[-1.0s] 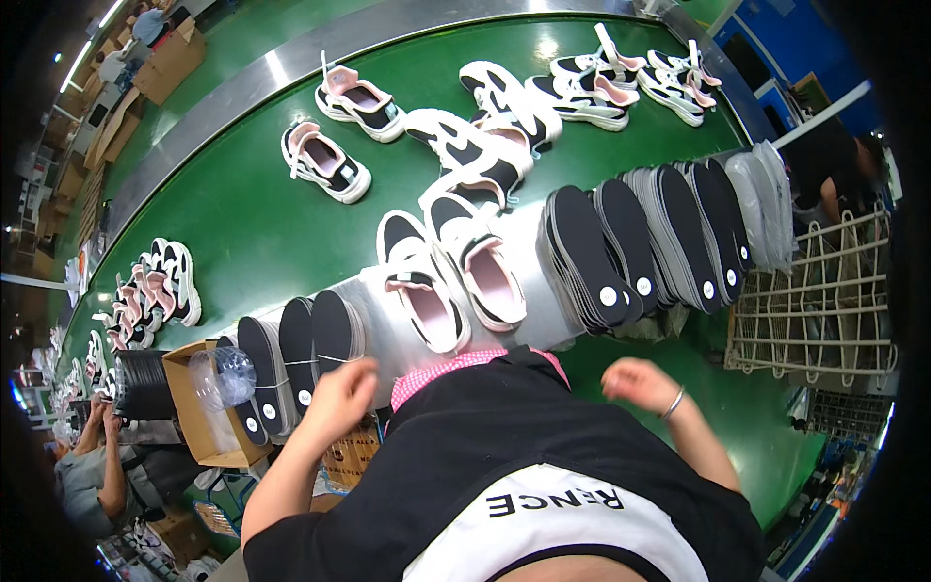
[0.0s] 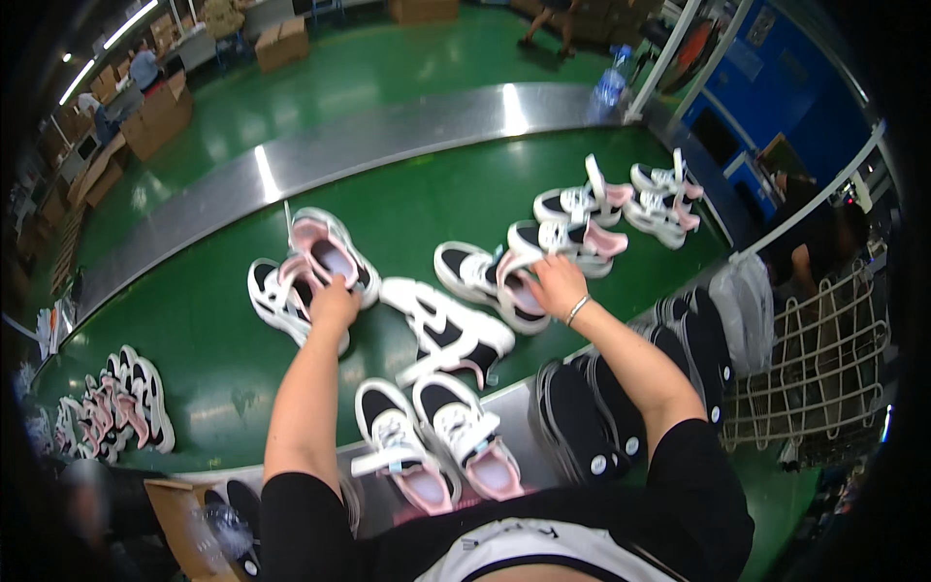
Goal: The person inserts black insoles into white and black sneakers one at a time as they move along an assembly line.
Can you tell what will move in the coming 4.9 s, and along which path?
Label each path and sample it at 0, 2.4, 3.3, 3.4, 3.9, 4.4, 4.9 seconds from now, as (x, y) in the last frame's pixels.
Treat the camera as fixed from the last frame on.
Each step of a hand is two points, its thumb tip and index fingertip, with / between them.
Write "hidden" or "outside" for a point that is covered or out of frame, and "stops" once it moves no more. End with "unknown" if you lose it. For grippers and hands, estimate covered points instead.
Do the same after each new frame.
white and black sneaker: (404, 448) (404, 448) (416, 414) (410, 401) (359, 342) (356, 353) (368, 361)
white and black sneaker: (468, 436) (468, 436) (494, 421) (485, 415) (407, 319) stops
white and black sneaker: (291, 303) (454, 281) stops
white and black sneaker: (335, 256) (495, 253) stops
white and black sneaker: (492, 284) (619, 249) stops
black insole: (579, 422) (579, 422) (590, 404) (593, 401) (484, 374) (370, 352) (387, 367)
left hand: (360, 299)/(341, 280) outside (501, 443)/(473, 407) (473, 433)/(452, 400) (386, 357)/(366, 348) (327, 328)/(341, 332) (334, 339)/(341, 343)

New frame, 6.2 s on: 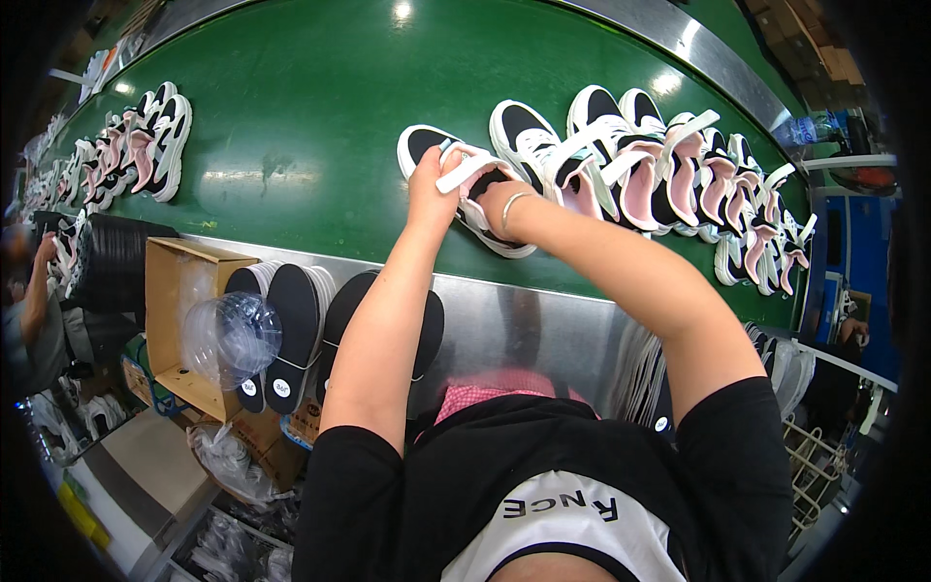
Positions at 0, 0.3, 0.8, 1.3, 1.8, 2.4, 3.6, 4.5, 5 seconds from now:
white and black sneaker: (463, 189) (464, 187) (460, 185) (435, 179) stops
white and black sneaker: (544, 163) (544, 163) (544, 163) (544, 163) (546, 206) (537, 209) (538, 210) (505, 175) (511, 165)
white and black sneaker: (614, 156) (614, 156) (614, 156) (614, 156) (614, 156) (614, 156) (614, 156) (614, 156) (608, 182)
black insole: (487, 185) (489, 186) (492, 199) (459, 195) stops
black insole: hidden hidden hidden (714, 361) (728, 342) (569, 229) (553, 215) (508, 180) (523, 180)
black insole: hidden hidden hidden (694, 378) (694, 378) hidden hidden (696, 364) (712, 337)
left hand: (460, 153)/(459, 160) (461, 154)/(459, 160) (473, 163)/(460, 160) (461, 139)/(436, 95) (555, 172)/(534, 164) (537, 177)/(519, 178) (534, 175)/(516, 176) (484, 116)/(465, 94) (616, 139)/(605, 133)
right hand: (503, 221)/(499, 217) (503, 223)/(505, 222) (517, 255)/(510, 245) (705, 352)/(713, 341) (717, 375)/(720, 377) (596, 269)/(596, 256) (560, 251)/(553, 240) (686, 394)/(704, 386) (708, 374)/(719, 367)

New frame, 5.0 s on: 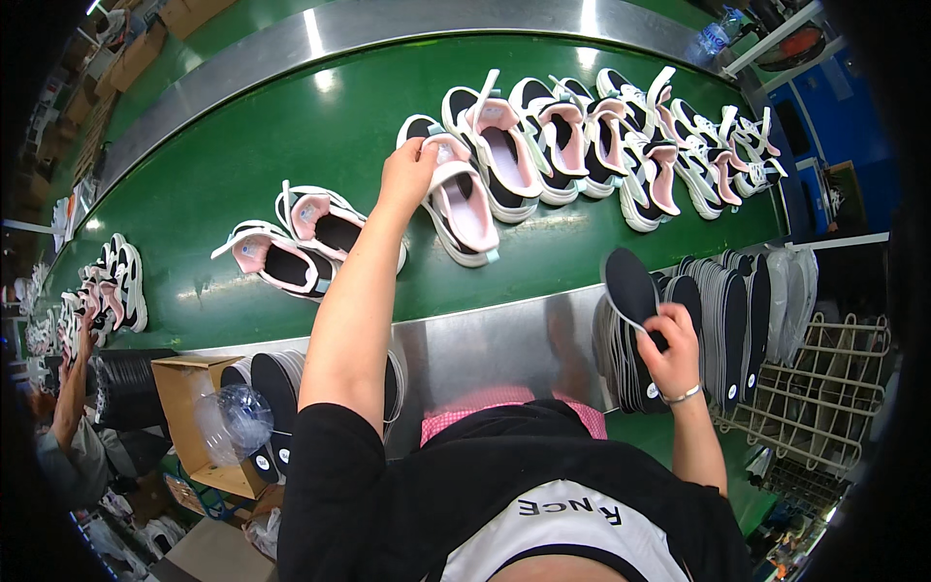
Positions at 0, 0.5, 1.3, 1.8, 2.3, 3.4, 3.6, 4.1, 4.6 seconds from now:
white and black sneaker: (448, 192) (454, 223) (426, 174) (420, 172) (512, 162) stops
white and black sneaker: (493, 153) (493, 153) (484, 154) (479, 163) (566, 162) (553, 141) stops
white and black sneaker: (647, 180) (647, 180) (647, 180) (633, 172) (679, 168) hidden hidden hidden hidden
white and black sneaker: (634, 105) (634, 105) (634, 105) (649, 113) (698, 130) hidden hidden hidden hidden
black insole: (633, 294) (491, 251) (662, 331) stops
left hand: (437, 150)/(433, 149) (433, 194)/(426, 190) (483, 211)/(477, 164) (475, 227)/(471, 203) (569, 213)/(561, 192) (489, 426)/(485, 423) (486, 433)/(482, 430) (482, 457)/(474, 452) (483, 471)/(474, 466)
right hand: (636, 337)/(648, 324) (529, 282)/(532, 276) (675, 270)/(689, 246) (646, 164)/(649, 143) (690, 164)/(695, 154) (529, 525)/(523, 527) (536, 534)/(527, 535) (588, 519)/(579, 526) (588, 525)/(577, 534)

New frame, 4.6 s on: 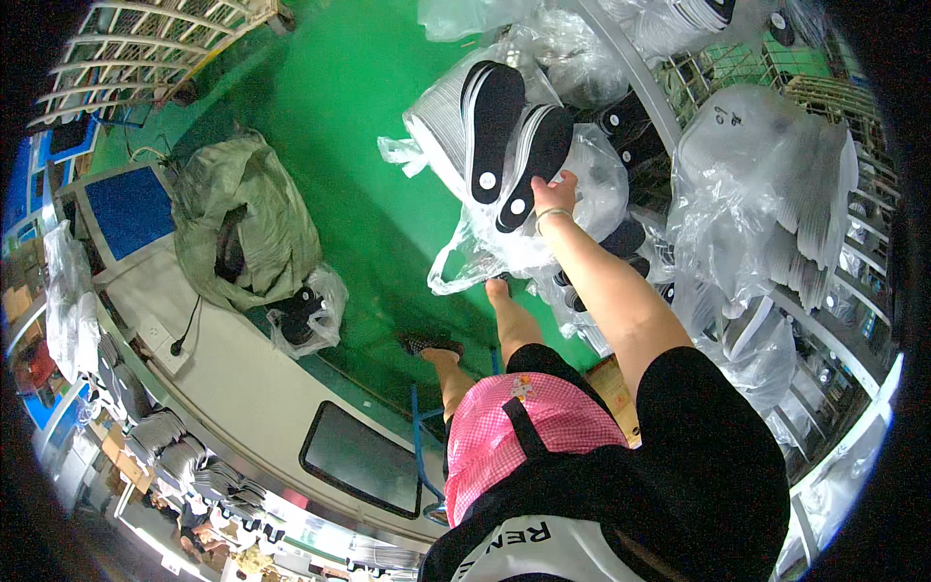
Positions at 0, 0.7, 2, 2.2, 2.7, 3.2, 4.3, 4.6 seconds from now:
black insole: (495, 128) (499, 121) (308, 565) (311, 567) (267, 560) (278, 558) (278, 523) (280, 525)
black insole: (535, 164) hidden (202, 510) (218, 524) hidden hidden hidden hidden
left hand: (427, 480)/(429, 480) (444, 486)/(446, 486) (319, 557)/(312, 543) (311, 558)/(308, 547) (299, 539)/(300, 534) (275, 541)/(276, 538) (289, 528)/(291, 527) (293, 528)/(293, 528)
right hand: (529, 178)/(560, 172) (481, 154)/(523, 136) (225, 508)/(197, 497) (241, 520)/(224, 516) (270, 552)/(261, 547) (267, 547)/(265, 544) (291, 518)/(295, 516) (291, 520)/(292, 515)

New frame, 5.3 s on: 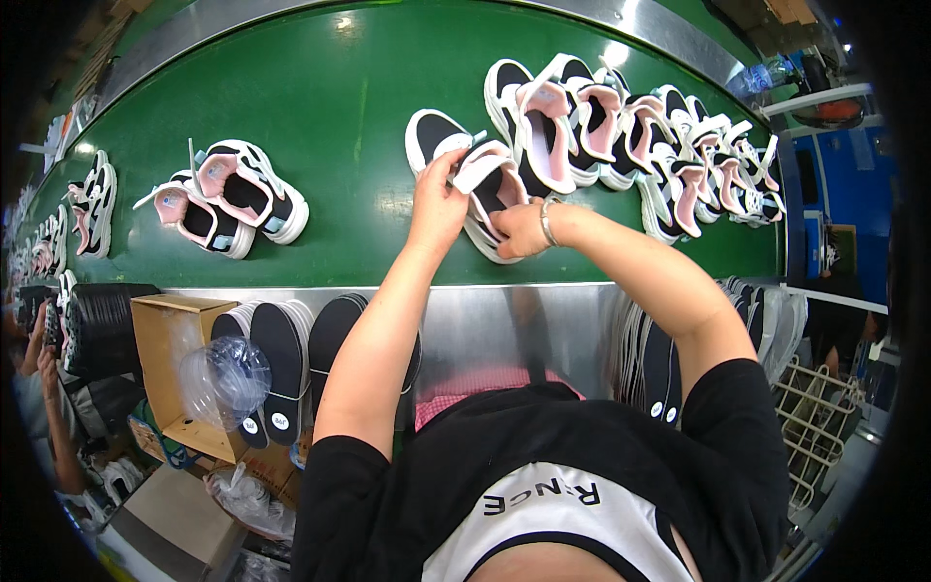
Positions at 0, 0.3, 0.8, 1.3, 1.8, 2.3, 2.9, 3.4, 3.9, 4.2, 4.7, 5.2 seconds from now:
white and black sneaker: (468, 185) (470, 189) (472, 189) (407, 164) stops
white and black sneaker: (531, 128) (531, 128) (531, 128) (531, 128) (530, 180) (525, 197) (520, 198) (520, 198) (522, 200) (521, 201) (531, 203) (478, 158)
black insole: (493, 201) (491, 207) (492, 208) (454, 192) (413, 175) stops
black insole: hidden hidden hidden (690, 345) (699, 345) (588, 238) (562, 212) (540, 196) (540, 199) (544, 209) (553, 219) (527, 200)
left hand: (465, 164)/(460, 149) (451, 145)/(465, 151) (449, 139)/(459, 146) (504, 99)/(478, 55) (536, 142)/(527, 137) (534, 163)/(516, 152) (519, 164)/(499, 157) (521, 169)/(501, 161) (516, 167)/(495, 159) (516, 167)/(495, 164) (491, 152)/(498, 163) (543, 214)/(534, 188)
right hand: (501, 241)/(498, 222) (483, 162)/(478, 137) (485, 160)/(470, 140) (723, 298)/(724, 292) (683, 371)/(704, 356) (589, 246)/(592, 247) (591, 248)/(592, 240) (550, 234)/(550, 230) (557, 242)/(552, 235) (566, 259)/(560, 249) (537, 183)/(526, 175) (620, 224)/(618, 223)

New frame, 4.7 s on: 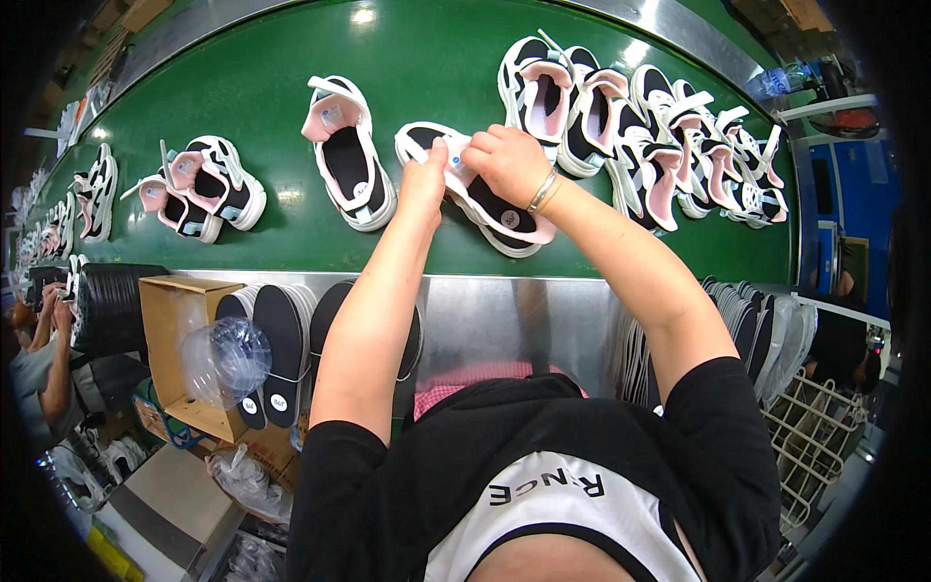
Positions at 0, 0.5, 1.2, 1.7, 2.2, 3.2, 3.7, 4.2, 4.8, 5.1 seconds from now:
white and black sneaker: (476, 191) (416, 147) stops
white and black sneaker: (535, 99) (535, 99) (535, 99) (535, 99) (535, 99) (523, 130) (564, 191) (551, 190) (545, 200) (548, 201)
white and black sneaker: (591, 112) (591, 112) (591, 112) (591, 112) (591, 112) (576, 114) (583, 143) stops
white and black sneaker: (643, 180) (643, 180) (643, 180) (643, 180) (643, 180) (646, 162) stops
black insole: (498, 207) (465, 186) (416, 157) stops
black insole: hidden hidden hidden hidden (671, 353) (671, 353) (675, 340) (701, 347) (563, 206) (582, 222)
clear plastic bottle: (227, 361) (227, 361) (178, 353) (495, 330) (608, 350) (642, 340) stops
left hand: (434, 140)/(446, 150) (439, 195)/(424, 168) (179, 385)/(186, 380) (480, 359)/(484, 353) (581, 373)/(590, 359) (563, 169)/(566, 133) (588, 214)/(578, 204) (555, 146)/(542, 145) (560, 170)/(542, 168) (554, 195)/(542, 172)
right hand: (478, 168)/(465, 160) (565, 210)/(565, 209) (548, 275)/(547, 271) (541, 324)/(524, 322) (663, 201)/(673, 187) (664, 173)/(675, 170) (665, 366)/(690, 349) (705, 348)/(712, 335) (581, 246)/(582, 227) (620, 267)/(624, 253)

